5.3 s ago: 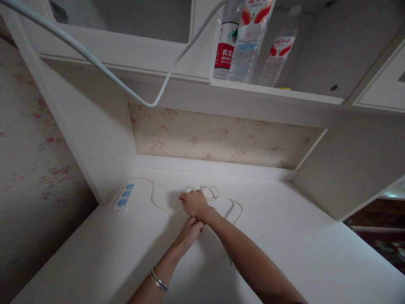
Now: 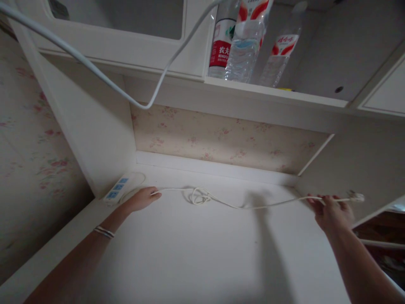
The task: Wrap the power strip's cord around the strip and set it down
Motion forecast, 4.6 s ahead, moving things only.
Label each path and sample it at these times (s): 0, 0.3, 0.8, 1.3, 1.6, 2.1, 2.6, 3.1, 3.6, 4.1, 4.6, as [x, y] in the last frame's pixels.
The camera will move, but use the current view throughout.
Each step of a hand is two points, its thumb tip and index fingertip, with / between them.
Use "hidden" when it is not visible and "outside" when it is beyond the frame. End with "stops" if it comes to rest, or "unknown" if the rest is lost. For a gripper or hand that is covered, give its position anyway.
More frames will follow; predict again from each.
left hand: [160, 193]/[157, 197] [136, 214]/[138, 210] [160, 196]/[160, 199] [182, 204]/[189, 199] [182, 208]/[181, 193] [179, 203]/[175, 196] [181, 206]/[180, 202] [179, 208]/[179, 213] [181, 209]/[183, 210] [186, 216]/[189, 213] [176, 204]/[176, 206]
right hand: [319, 195]/[332, 194] [300, 179]/[303, 179] [246, 175]/[245, 169] [179, 187]/[181, 180] [175, 188]/[176, 183] unknown

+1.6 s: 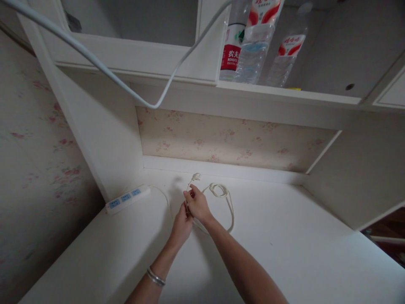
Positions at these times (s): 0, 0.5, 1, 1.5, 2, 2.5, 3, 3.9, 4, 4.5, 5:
left hand: [194, 211]/[191, 197] [192, 206]/[186, 200] [193, 209]/[191, 206] [191, 211]/[191, 217] [194, 212]/[195, 213] [199, 220]/[201, 216] [188, 208]/[187, 210] [175, 198]/[172, 209] [176, 198]/[175, 208] [190, 207]/[195, 208] [191, 214]/[196, 208]

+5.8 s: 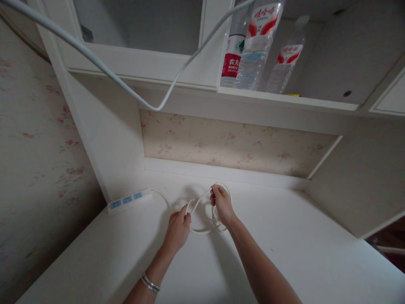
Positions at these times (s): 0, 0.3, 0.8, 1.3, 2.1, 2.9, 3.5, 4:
white power strip with blue sockets and cord: [128, 200] [129, 202] [128, 204] [128, 203] [124, 204] [124, 207] [132, 211] [133, 211]
left hand: [188, 214]/[191, 206] [189, 211]/[189, 204] [186, 210]/[188, 211] [189, 210]/[191, 207] [185, 204]/[180, 213] [187, 208]/[189, 210] [190, 214]/[193, 208] [189, 210]/[189, 202]
right hand: [213, 185]/[212, 193] [220, 177]/[220, 183] [191, 203]/[189, 201] [189, 206]/[188, 197] [284, 197]/[281, 196] [215, 195]/[217, 205] [186, 200]/[184, 206] [195, 208]/[190, 203]

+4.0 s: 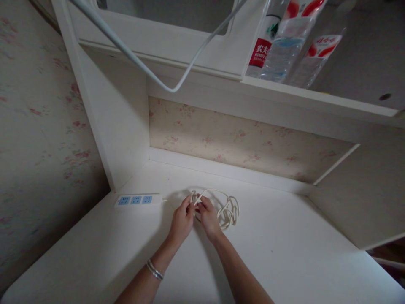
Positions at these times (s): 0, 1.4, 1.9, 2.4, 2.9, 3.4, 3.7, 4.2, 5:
white power strip with blue sockets and cord: [137, 200] [136, 212] [135, 217] [142, 220] [142, 224] [139, 225] [137, 226] [142, 222] [128, 228]
left hand: [193, 204]/[193, 196] [194, 205]/[188, 208] [188, 201]/[189, 201] [191, 203]/[195, 203] [200, 211]/[200, 210] [194, 206]/[188, 193] [194, 207]/[195, 200] [196, 206]/[199, 199] [187, 200]/[183, 204]
right hand: [199, 203]/[194, 198] [293, 215]/[287, 217] [238, 226]/[244, 231] [190, 198]/[193, 207] [186, 194]/[190, 200] [200, 206]/[199, 204] [198, 209]/[196, 193] [202, 204]/[199, 203] [259, 202]/[255, 200]

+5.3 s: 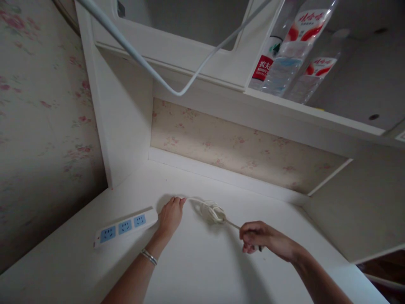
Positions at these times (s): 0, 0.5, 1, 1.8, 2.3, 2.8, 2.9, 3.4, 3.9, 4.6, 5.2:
white power strip with blue sockets and cord: [125, 227] [130, 231] [133, 231] [135, 226] [136, 226] [137, 224] [136, 224] [135, 229] [134, 234] [140, 232] [138, 232]
left hand: [184, 200]/[182, 204] [182, 207]/[185, 207] [184, 208]/[187, 205] [184, 203]/[181, 197] [184, 203]/[186, 198] [192, 208]/[191, 204] [192, 209]/[191, 209] [189, 210]/[191, 201] [190, 209]/[189, 213] [193, 206]/[195, 216] [196, 209]/[200, 205]
right hand: [247, 237]/[243, 241] [205, 219]/[209, 224] [189, 202]/[188, 210] [196, 207]/[192, 202] [193, 216]/[191, 219] [197, 214]/[191, 200] [196, 214]/[192, 200] [200, 213]/[196, 206] [201, 215]/[198, 204] [198, 209]/[199, 204] [210, 210]/[210, 204]

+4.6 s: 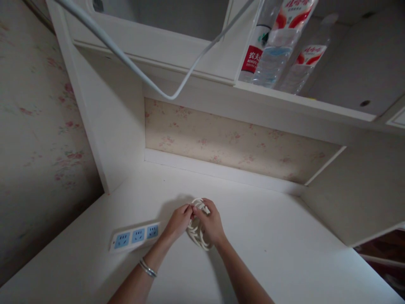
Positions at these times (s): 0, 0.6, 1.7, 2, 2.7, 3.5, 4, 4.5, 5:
white power strip with blue sockets and cord: [138, 236] [136, 235] [137, 217] [140, 207] [147, 187] [149, 195] stops
left hand: [192, 204]/[195, 214] [195, 207]/[199, 203] [179, 187]/[176, 191] [176, 177]/[173, 175] [166, 170]/[168, 170] [205, 225]/[207, 225] [202, 221]/[204, 223] [204, 222]/[205, 226] [198, 225]/[202, 222]
right hand: [197, 207]/[198, 202] [209, 207]/[209, 201] [211, 197]/[207, 203] unknown

